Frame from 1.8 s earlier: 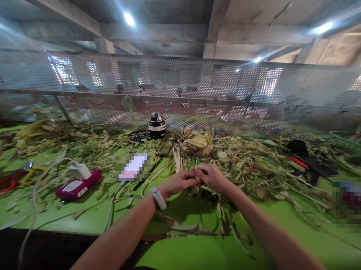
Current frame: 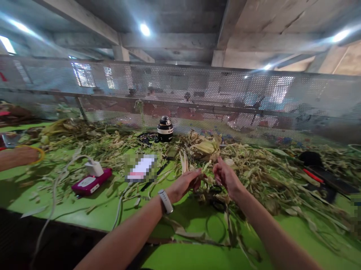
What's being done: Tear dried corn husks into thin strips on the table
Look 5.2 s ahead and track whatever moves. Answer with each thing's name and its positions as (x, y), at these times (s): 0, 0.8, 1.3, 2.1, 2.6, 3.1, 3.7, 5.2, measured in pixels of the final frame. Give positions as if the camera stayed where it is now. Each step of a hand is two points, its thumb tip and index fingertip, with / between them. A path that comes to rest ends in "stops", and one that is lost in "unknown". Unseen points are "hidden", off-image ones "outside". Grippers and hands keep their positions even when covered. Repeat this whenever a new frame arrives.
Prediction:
small pale corn husk piece: (206, 173) (201, 171) (195, 170) (203, 170) (205, 170) (201, 174) (198, 171) (195, 176)
left hand: (202, 171)/(202, 181) (199, 168)/(199, 173) (201, 169)/(196, 168) (206, 178)/(204, 180) (207, 180)/(207, 185) (203, 172)/(200, 175) (198, 169)/(196, 172) (197, 170)/(198, 170)
right hand: (216, 158)/(214, 174) (209, 165)/(213, 177) (198, 178)/(204, 187) (207, 166)/(202, 172) (206, 166)/(207, 175) (203, 170)/(206, 182) (214, 163)/(210, 172) (200, 175)/(199, 175)

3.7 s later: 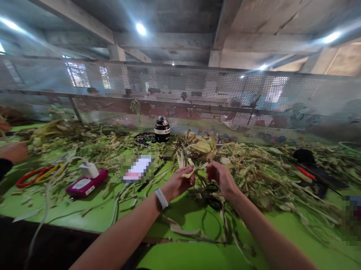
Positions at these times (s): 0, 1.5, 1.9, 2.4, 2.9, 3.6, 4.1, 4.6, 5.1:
left hand: (194, 169)/(193, 171) (194, 170)/(194, 169) (196, 170)/(198, 170) (193, 167)/(200, 170) (190, 166)/(194, 167) (185, 161)/(197, 167) (195, 169)/(195, 165) (194, 168)/(192, 165) (200, 177)/(199, 178)
right hand: (210, 162)/(207, 171) (196, 174)/(195, 174) (197, 173)/(194, 177) (202, 169)/(196, 175) (206, 164)/(205, 166) (202, 170)/(200, 171) (206, 177)/(203, 168) (197, 179)/(190, 177) (200, 175)/(197, 175)

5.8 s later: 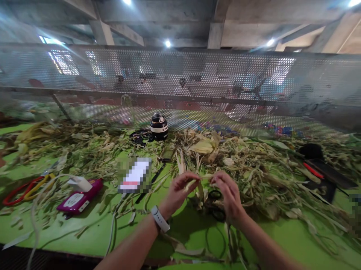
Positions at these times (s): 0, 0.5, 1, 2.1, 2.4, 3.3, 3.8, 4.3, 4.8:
small pale corn husk piece: (201, 181) (203, 197) (206, 196) hidden hidden hidden hidden hidden hidden
broad dried corn husk: hidden hidden hidden hidden hidden hidden hidden (278, 156) (243, 166)
left hand: (198, 183)/(199, 180) (203, 196)/(209, 195) (201, 202)/(209, 198) (181, 179)/(183, 174) (181, 177)/(183, 175) (185, 177)/(186, 175) (186, 177)/(186, 175) (185, 173)/(184, 171) (215, 180)/(210, 167)
right hand: (217, 181)/(212, 185) (206, 179)/(207, 183) (212, 175)/(211, 178) (210, 175)/(208, 176) (217, 170)/(213, 172) (247, 159)/(244, 160) (255, 173)/(242, 166) (280, 157)/(272, 149) (239, 166)/(238, 169)

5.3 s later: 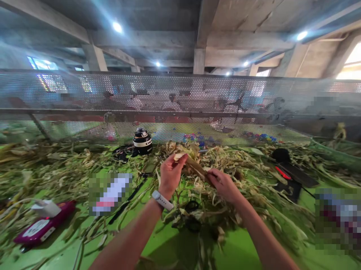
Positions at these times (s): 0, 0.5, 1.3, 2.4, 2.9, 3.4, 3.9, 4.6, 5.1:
broad dried corn husk: (195, 166) (183, 168) (202, 206) (198, 214) (200, 214) (200, 214) (205, 220) (204, 152) hidden
narrow corn husk strip: hidden hidden hidden hidden hidden hidden (210, 182) (238, 172) (217, 194)
left hand: (187, 158)/(188, 156) (166, 152)/(165, 150) (198, 184)/(195, 188) (196, 195)/(193, 202) (195, 196)/(195, 202) (192, 201)/(192, 201) (204, 206)/(202, 213) (201, 159)/(203, 160) (216, 175)/(215, 182)
right hand: (208, 175)/(206, 180) (210, 190)/(210, 192) (197, 188)/(201, 194) (201, 198)/(204, 204) (205, 200)/(204, 204) (204, 197)/(202, 201) (212, 182)/(209, 183) (233, 167)/(236, 172) (208, 183)/(212, 187)

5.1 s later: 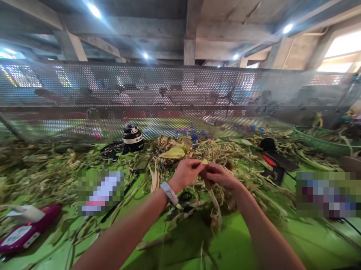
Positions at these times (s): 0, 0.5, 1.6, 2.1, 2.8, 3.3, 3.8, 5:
narrow corn husk strip: (209, 184) (178, 169) (157, 165) (155, 164) (156, 164) (157, 163) (156, 163) (165, 171)
black-handled scissors: (186, 202) (186, 202) (192, 197) (190, 192) (200, 188) (199, 180) (212, 183) (192, 180)
left hand: (208, 165)/(207, 172) (176, 162)/(179, 163) (161, 164)/(161, 161) (159, 163)/(160, 160) (159, 163)/(160, 160) (159, 163)/(160, 160) (158, 164)/(159, 161) (166, 166)/(168, 168)
right hand: (200, 174)/(204, 177) (190, 183)/(194, 191) (198, 190)/(194, 192) (200, 181)/(199, 183) (202, 188)/(203, 183) (204, 182)/(200, 175) (219, 189)/(217, 177) (195, 185)/(194, 189)

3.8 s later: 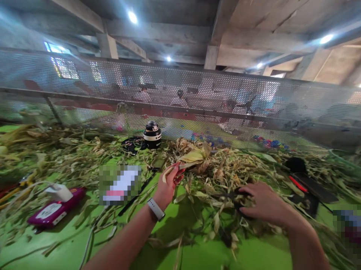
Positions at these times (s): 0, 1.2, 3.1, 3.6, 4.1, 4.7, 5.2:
narrow corn husk strip: (177, 166) (185, 176) (187, 171) stops
black-handled scissors: (235, 200) (218, 194) (215, 190) (217, 186) (215, 186) (219, 185) (222, 192)
left hand: (179, 168)/(179, 164) (187, 172)/(189, 173) (187, 174)/(182, 160) (192, 177)/(187, 171) (191, 175)/(186, 173) (190, 174)/(187, 174) (190, 174)/(192, 175)
right hand: (242, 208)/(238, 194) (221, 199)/(215, 203) (209, 192)/(212, 201) (211, 189)/(215, 198) (209, 189)/(218, 197) (212, 186)/(217, 193) (225, 196)/(226, 194)

